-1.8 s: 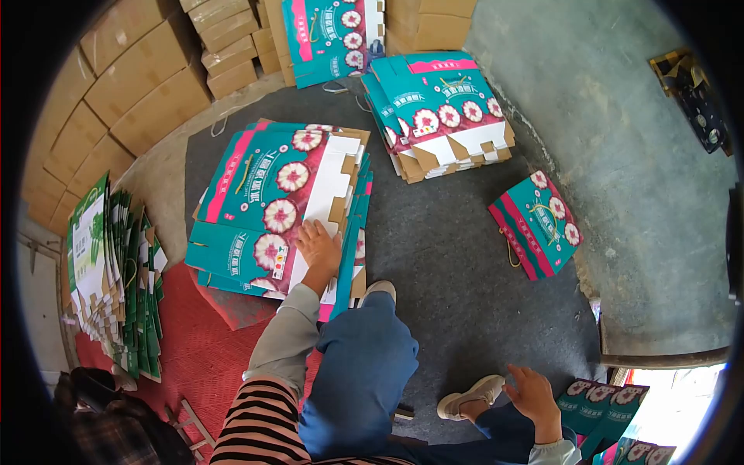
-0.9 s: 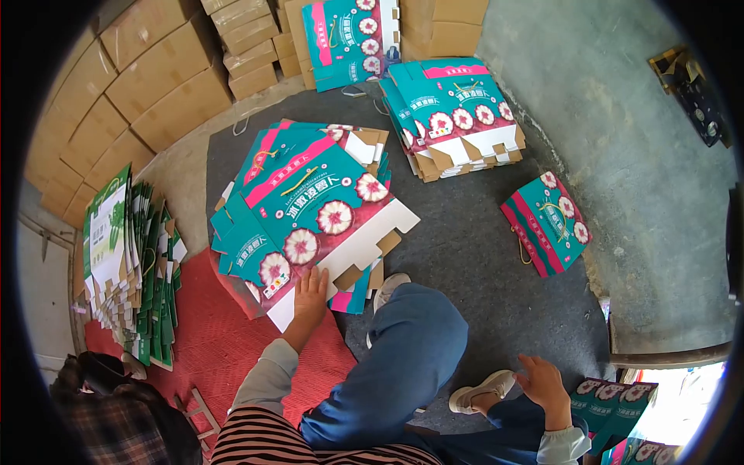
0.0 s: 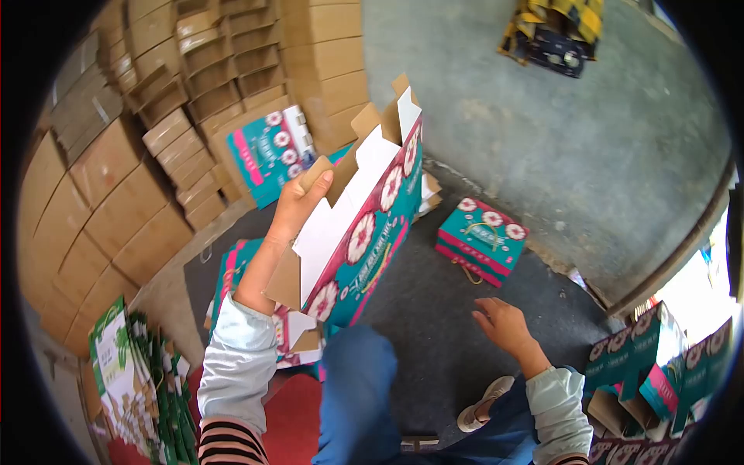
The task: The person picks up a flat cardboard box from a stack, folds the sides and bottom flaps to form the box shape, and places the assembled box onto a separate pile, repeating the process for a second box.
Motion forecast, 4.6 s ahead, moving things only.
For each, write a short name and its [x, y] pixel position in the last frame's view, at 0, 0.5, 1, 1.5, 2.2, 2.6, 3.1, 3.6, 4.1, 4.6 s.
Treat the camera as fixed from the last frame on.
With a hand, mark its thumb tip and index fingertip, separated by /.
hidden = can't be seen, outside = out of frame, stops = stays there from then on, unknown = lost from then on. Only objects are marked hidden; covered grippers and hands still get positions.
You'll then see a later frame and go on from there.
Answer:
teal and pink cardboard gift box: [355, 221] [490, 302] [497, 325] [493, 334] [494, 329] [496, 327] [498, 325] stops
left hand: [326, 172]/[332, 179] [477, 316]/[475, 305] [483, 333]/[480, 303] [452, 385]/[474, 359] [462, 393]/[474, 358] [465, 403]/[473, 367] [464, 395]/[466, 370] [464, 385]/[462, 354] [498, 401]/[489, 370] [488, 385]/[489, 359]
right hand: [476, 315]/[479, 303] [477, 310]/[485, 292] [494, 323]/[499, 317] [517, 302]/[519, 300] [509, 288]/[509, 279] [505, 274]/[506, 252] [519, 291]/[524, 281] [522, 292]/[526, 285] [519, 290]/[520, 282] [513, 284]/[518, 286]

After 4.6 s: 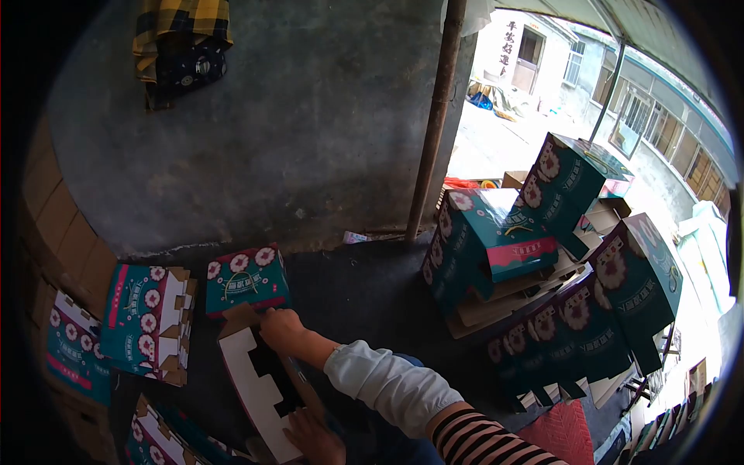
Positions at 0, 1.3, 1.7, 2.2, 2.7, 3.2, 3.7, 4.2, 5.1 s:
teal and pink cardboard gift box: [273, 381] [243, 399] [248, 399] [257, 395] [258, 399] [277, 399] [243, 357] [288, 405] [290, 401]
left hand: [330, 426]/[305, 411] [256, 438]/[242, 430] [277, 431]/[247, 419] [286, 430]/[261, 419] [224, 441]/[215, 441] [229, 438]/[247, 425] [235, 443]/[217, 420] [230, 451]/[233, 434] [278, 426]/[267, 430]
right hand: [264, 335]/[272, 330] [265, 339]/[279, 344] [287, 393]/[251, 373] [298, 392]/[271, 380] [274, 344]/[272, 323] [278, 327]/[291, 330] [295, 286]/[295, 298] [299, 314]/[301, 338] [313, 367]/[315, 358]

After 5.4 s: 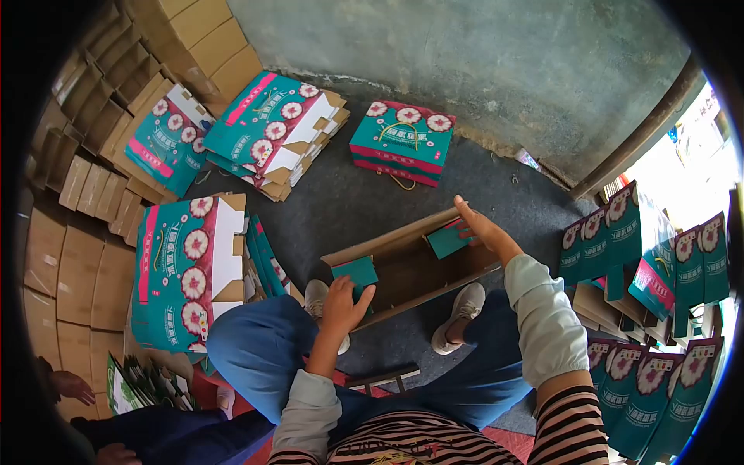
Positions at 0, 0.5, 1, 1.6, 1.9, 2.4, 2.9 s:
left hand: [372, 290]/[352, 285] [334, 300]/[336, 297] [348, 285]/[352, 286] [365, 294]/[356, 287] [364, 289]/[354, 284] stops
right hand: [457, 202]/[460, 214] [460, 251]/[462, 222] [454, 253]/[440, 223] [445, 235]/[442, 227] [450, 231]/[450, 217] [451, 254]/[466, 245] [454, 262]/[467, 235]

